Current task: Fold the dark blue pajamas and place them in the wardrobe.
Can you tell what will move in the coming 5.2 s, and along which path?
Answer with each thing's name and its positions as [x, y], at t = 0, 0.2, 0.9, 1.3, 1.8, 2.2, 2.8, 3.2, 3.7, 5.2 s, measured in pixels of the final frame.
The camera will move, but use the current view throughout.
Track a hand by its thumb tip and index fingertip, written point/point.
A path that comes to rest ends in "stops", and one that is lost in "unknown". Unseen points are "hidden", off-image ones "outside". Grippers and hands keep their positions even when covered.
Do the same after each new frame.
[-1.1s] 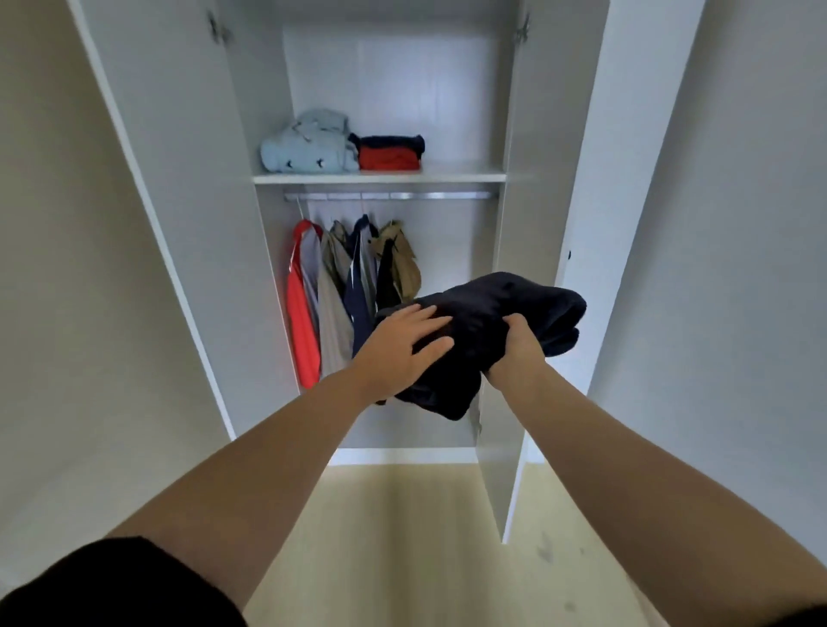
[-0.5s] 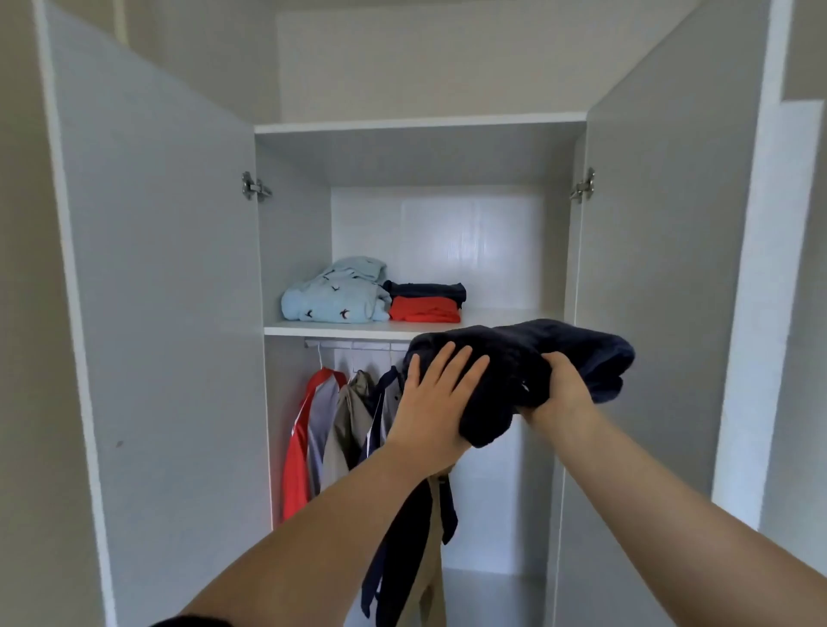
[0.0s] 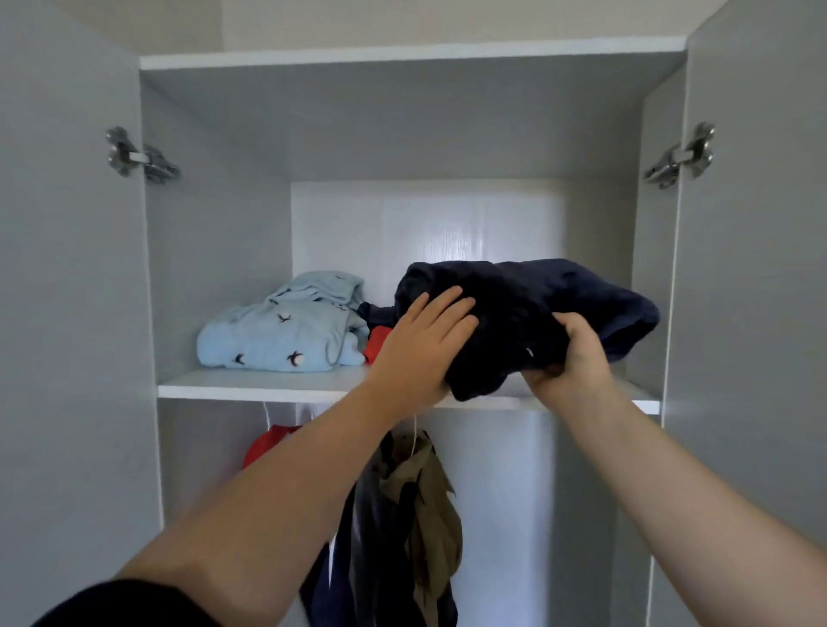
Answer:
dark blue folded pajamas: [517, 317] [518, 273] [524, 309] [522, 326] [517, 336] [519, 330] [515, 314] [515, 314] [515, 314] hidden
white wardrobe door with black knob: [756, 336] [756, 336] [756, 336] [756, 336] [756, 336] [756, 336] [756, 336] [756, 336] [760, 526] [534, 444]
left hand: [453, 364]/[465, 323] [460, 312]/[461, 281] [498, 326]/[508, 317] [500, 288]/[498, 296] [502, 303]/[501, 297] [506, 298]/[503, 296] [513, 349]/[519, 323] [648, 552]/[661, 490] outside [410, 515]/[408, 522]
right hand: [539, 320]/[536, 314] [523, 278]/[521, 270] [543, 308]/[543, 323] [538, 282]/[538, 276] [521, 306]/[521, 297] [525, 297]/[527, 297] [568, 331]/[576, 319] outside outside [415, 468]/[408, 471]

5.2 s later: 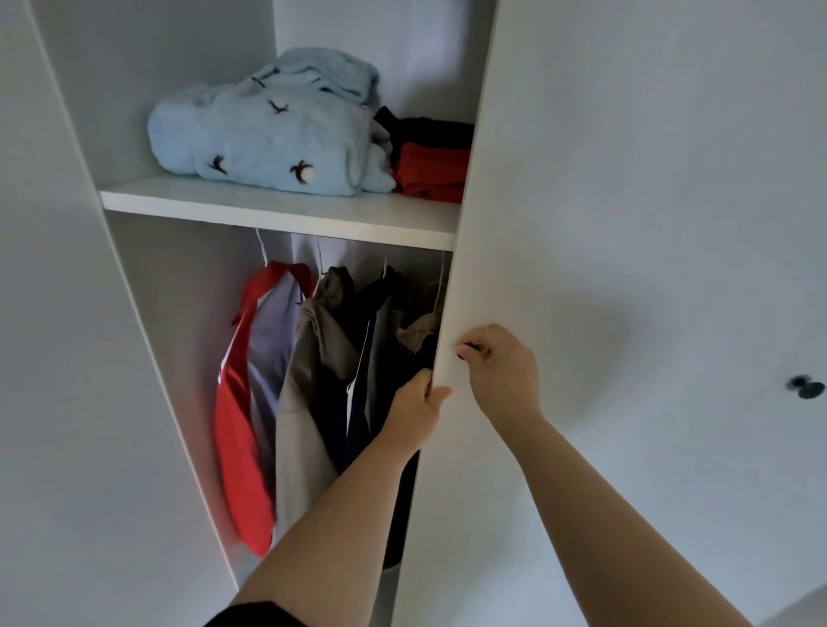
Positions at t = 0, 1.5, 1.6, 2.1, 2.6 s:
white wardrobe door with black knob: [78, 414] outside outside [261, 309] [269, 284]
left hand: [443, 392]/[441, 399] outside outside [382, 455]/[336, 374] [412, 383]/[376, 326]
right hand: [464, 347]/[456, 350] outside outside [429, 353]/[445, 349] [463, 341]/[462, 354]

